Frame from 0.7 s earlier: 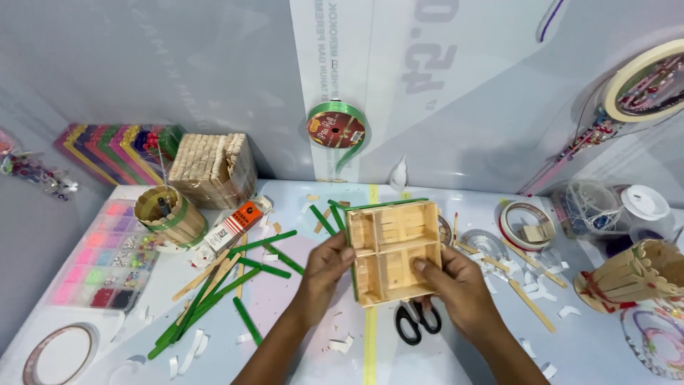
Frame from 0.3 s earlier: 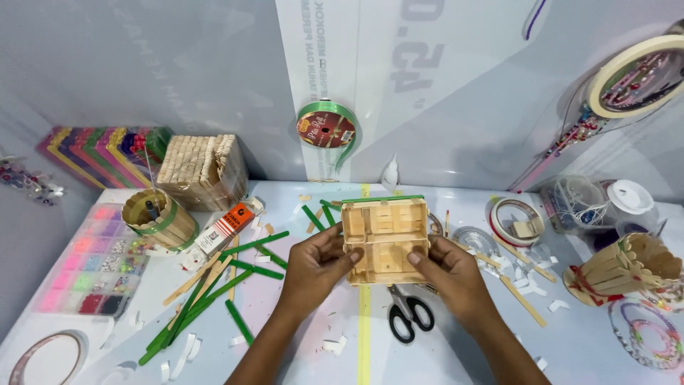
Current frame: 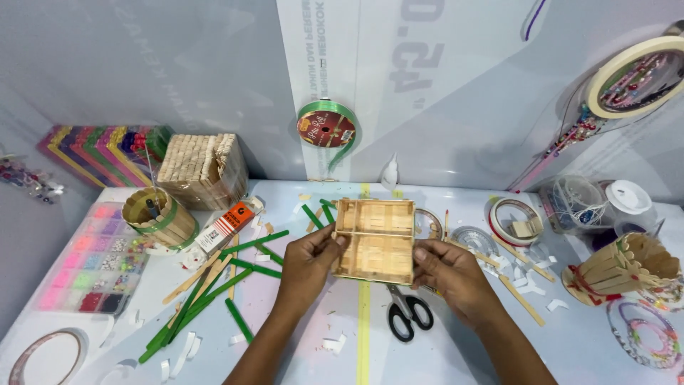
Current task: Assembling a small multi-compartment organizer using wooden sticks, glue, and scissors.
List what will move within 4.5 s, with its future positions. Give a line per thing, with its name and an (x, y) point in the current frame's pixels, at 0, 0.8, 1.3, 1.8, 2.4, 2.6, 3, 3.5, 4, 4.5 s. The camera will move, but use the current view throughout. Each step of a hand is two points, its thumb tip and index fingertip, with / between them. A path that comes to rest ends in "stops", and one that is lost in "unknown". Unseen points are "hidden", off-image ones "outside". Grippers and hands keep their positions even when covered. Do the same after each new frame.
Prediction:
wooden stick organizer with green trim: (374, 241) (366, 286) (395, 237) (401, 221) (372, 214) (357, 223) (351, 234) (339, 220) (330, 201) (331, 203)
green craft stick: (328, 214) (328, 214) (328, 214) (312, 226) (259, 259) (212, 293) stops
green craft stick: (313, 217) (313, 217) (313, 217) (304, 223) (266, 248) (255, 240) stops
left hand: (343, 239)/(341, 220) (347, 259)/(355, 262) (293, 210)/(305, 206) (346, 261)/(349, 232) (303, 310)/(299, 263) (290, 270)/(288, 238) (344, 237)/(337, 243) (288, 200)/(300, 190) (297, 210)/(283, 183) (296, 219)/(288, 206)
right hand: (418, 256)/(407, 252) (400, 289)/(393, 254) (420, 261)/(428, 228) (428, 242)/(434, 210) (404, 233)/(405, 203) (392, 239)/(386, 207) (381, 247)/(366, 219) (376, 234)/(366, 209) (359, 217)/(358, 192) (360, 218)/(360, 190)

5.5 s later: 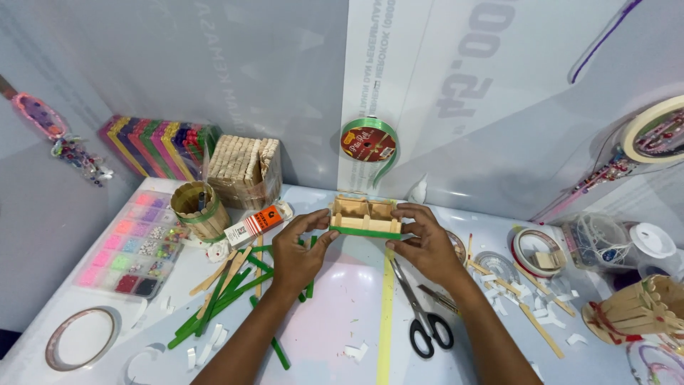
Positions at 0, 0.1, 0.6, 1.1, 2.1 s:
left hand: (337, 233)/(326, 209) (338, 237)/(328, 209) (339, 243)/(340, 238) (339, 242)/(341, 234) (336, 241)/(337, 243)
right hand: (389, 245)/(392, 214) (390, 250)/(392, 225) (392, 243)/(388, 236) (397, 238)/(387, 236) (394, 244)/(385, 243)

